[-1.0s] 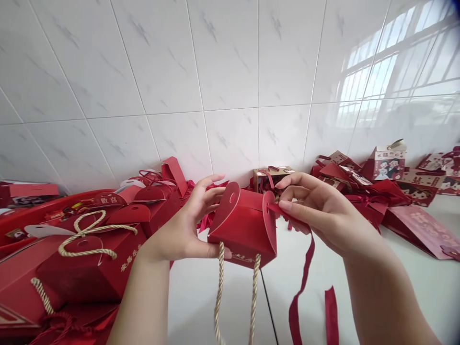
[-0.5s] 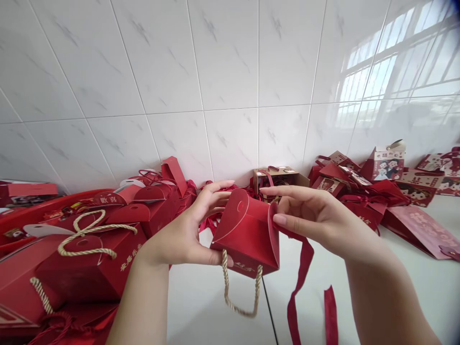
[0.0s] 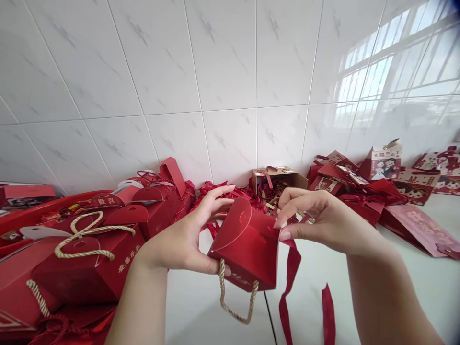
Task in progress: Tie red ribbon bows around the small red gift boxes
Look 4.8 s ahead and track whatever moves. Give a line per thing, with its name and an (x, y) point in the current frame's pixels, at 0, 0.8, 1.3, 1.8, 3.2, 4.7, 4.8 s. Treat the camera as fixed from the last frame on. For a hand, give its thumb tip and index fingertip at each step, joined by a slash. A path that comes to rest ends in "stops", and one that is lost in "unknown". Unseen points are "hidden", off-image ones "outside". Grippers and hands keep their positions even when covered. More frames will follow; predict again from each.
small red gift box with gold rope handle: (247, 243) (245, 244) (237, 229) (247, 240) (251, 246) (260, 247) (258, 249)
red satin ribbon: (290, 273) (292, 276) (291, 263) hidden (294, 278) (288, 196) (274, 200)
left hand: (232, 271)/(235, 189) (227, 269)/(231, 185) (229, 247)/(225, 185) (239, 271)/(234, 190) (245, 273)/(252, 201) (261, 260)/(251, 204) (264, 254)/(252, 201)
right hand: (277, 236)/(278, 233) (297, 232)/(297, 227) (332, 202)/(334, 199) unknown

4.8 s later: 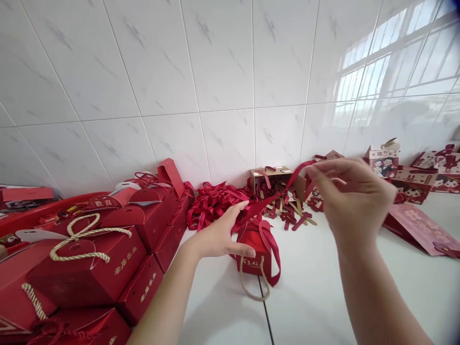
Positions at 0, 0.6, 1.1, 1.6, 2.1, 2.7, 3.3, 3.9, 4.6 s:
small red gift box with gold rope handle: (255, 249) (254, 249) (269, 263) (309, 295) (315, 298) (290, 314) (305, 342) (313, 343) (313, 343)
red satin ribbon: (270, 201) (251, 223) (234, 225) (270, 273) (272, 272) (241, 291) (244, 314) (275, 306) (300, 307)
left hand: (260, 254)/(249, 201) (192, 180)/(202, 191) (169, 171)/(172, 196) (253, 278)/(246, 283) (245, 282)/(249, 290) (205, 305)/(205, 316) (178, 342)/outside (216, 329)/outside outside/(261, 331)
right hand: (308, 170)/(313, 170) (268, 223)/(273, 218) (307, 240)/(312, 242) (347, 263)/(321, 261) (355, 289)/(320, 273) (340, 295)/(311, 292) (349, 309)/(320, 310) (384, 306)/(382, 317) outside

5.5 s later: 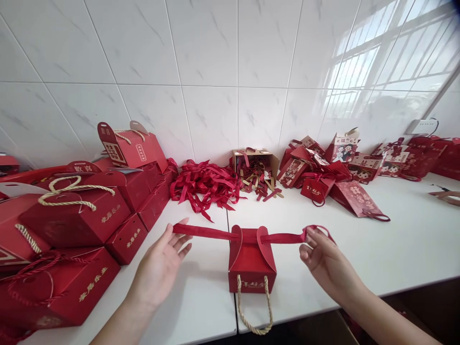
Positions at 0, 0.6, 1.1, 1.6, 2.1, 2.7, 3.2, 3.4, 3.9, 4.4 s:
small red gift box with gold rope handle: (252, 260) (252, 260) (252, 260) (252, 260) (252, 260) (252, 260) (250, 261) (257, 263) (259, 263) (254, 270)
red satin ribbon: (249, 238) (274, 218) (263, 171) (258, 188) (248, 196) (253, 247) (254, 248) (254, 249) (255, 242) (257, 244)
left hand: (174, 224)/(184, 219) (230, 160)/(230, 158) (267, 176)/(247, 167) (253, 188)/(245, 172) (238, 190)/(235, 173) (180, 244)/(184, 246) (241, 243)/(227, 253) (227, 237)/(216, 256) (247, 243)/(256, 246) (243, 252)/(263, 245)
right hand: (307, 229)/(309, 235) (287, 167)/(281, 173) (267, 164)/(266, 173) (271, 184)/(252, 189) (272, 205)/(252, 195) (330, 255)/(333, 261) (269, 250)/(285, 260) (278, 249)/(296, 251) (276, 234)/(274, 244) (258, 253)/(261, 253)

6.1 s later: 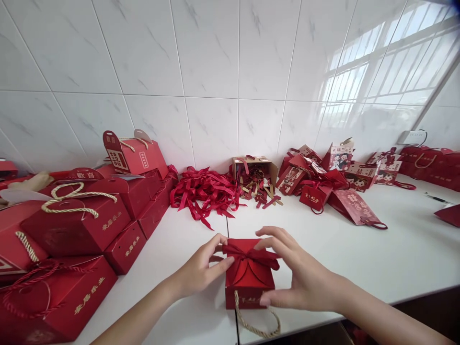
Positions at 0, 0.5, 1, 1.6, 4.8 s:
small red gift box with gold rope handle: (249, 273) (265, 274) (315, 235) (351, 207) (351, 207)
red satin ribbon: (249, 257) (254, 257) (311, 222) (355, 195) (355, 195)
red gift box with double-happiness print: (134, 155) (134, 155) (134, 155) (134, 155) (150, 155)
left hand: (234, 256)/(232, 255) (243, 266)/(237, 231) (215, 249)/(213, 232) (213, 237)/(216, 238) (164, 159)/(113, 140)
right hand: (262, 304)/(257, 257) (273, 294)/(258, 258) unknown

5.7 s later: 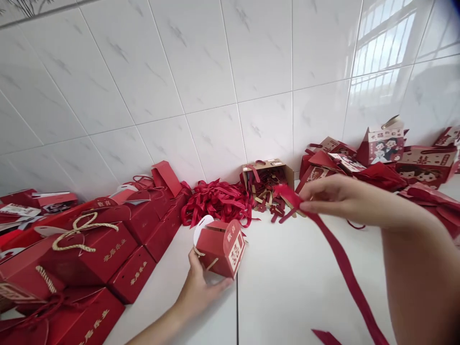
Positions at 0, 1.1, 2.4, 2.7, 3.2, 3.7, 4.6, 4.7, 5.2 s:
red satin ribbon: (344, 264) (282, 278) (279, 284) (276, 283) (271, 282) (271, 282) (261, 291) (269, 286) (260, 290)
right hand: (307, 204)/(312, 204) (251, 241)/(265, 245) (248, 240)/(264, 244) (246, 243)/(261, 245) (245, 240)/(260, 248) (244, 242)/(260, 248) (243, 251)/(254, 257) (244, 256)/(251, 260) (231, 241)/(249, 254)

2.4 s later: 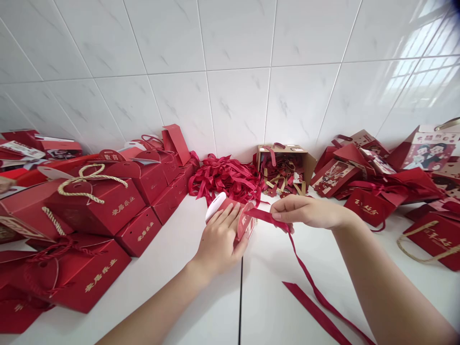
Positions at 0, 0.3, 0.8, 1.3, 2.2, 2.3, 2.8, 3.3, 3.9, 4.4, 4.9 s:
red gift box with double-happiness print: (234, 220) (234, 220) (234, 222) (233, 222) (232, 221) (232, 221) (233, 222) (232, 222) (232, 224) (235, 226) (245, 239)
red satin ribbon: (303, 268) (299, 267) (295, 266) (294, 265) (278, 271) (288, 267) (279, 270) (277, 266) (276, 266) (282, 274) (293, 287)
left hand: (246, 232)/(247, 210) (246, 235)/(248, 211) (248, 238)/(249, 213) (247, 238)/(248, 212) (248, 237)/(248, 215) (248, 237)/(248, 214) (248, 238)/(249, 215) (247, 238)/(250, 223) (247, 239)/(250, 229) (248, 241)/(252, 220) (258, 261)/(265, 233)
right hand: (271, 219)/(286, 226) (267, 222)/(283, 226) (268, 219)/(283, 230) (265, 220)/(282, 229) (260, 229)/(272, 236) (261, 233)/(268, 239) (251, 216)/(268, 233) (241, 219)/(260, 231) (241, 222)/(240, 214) unknown

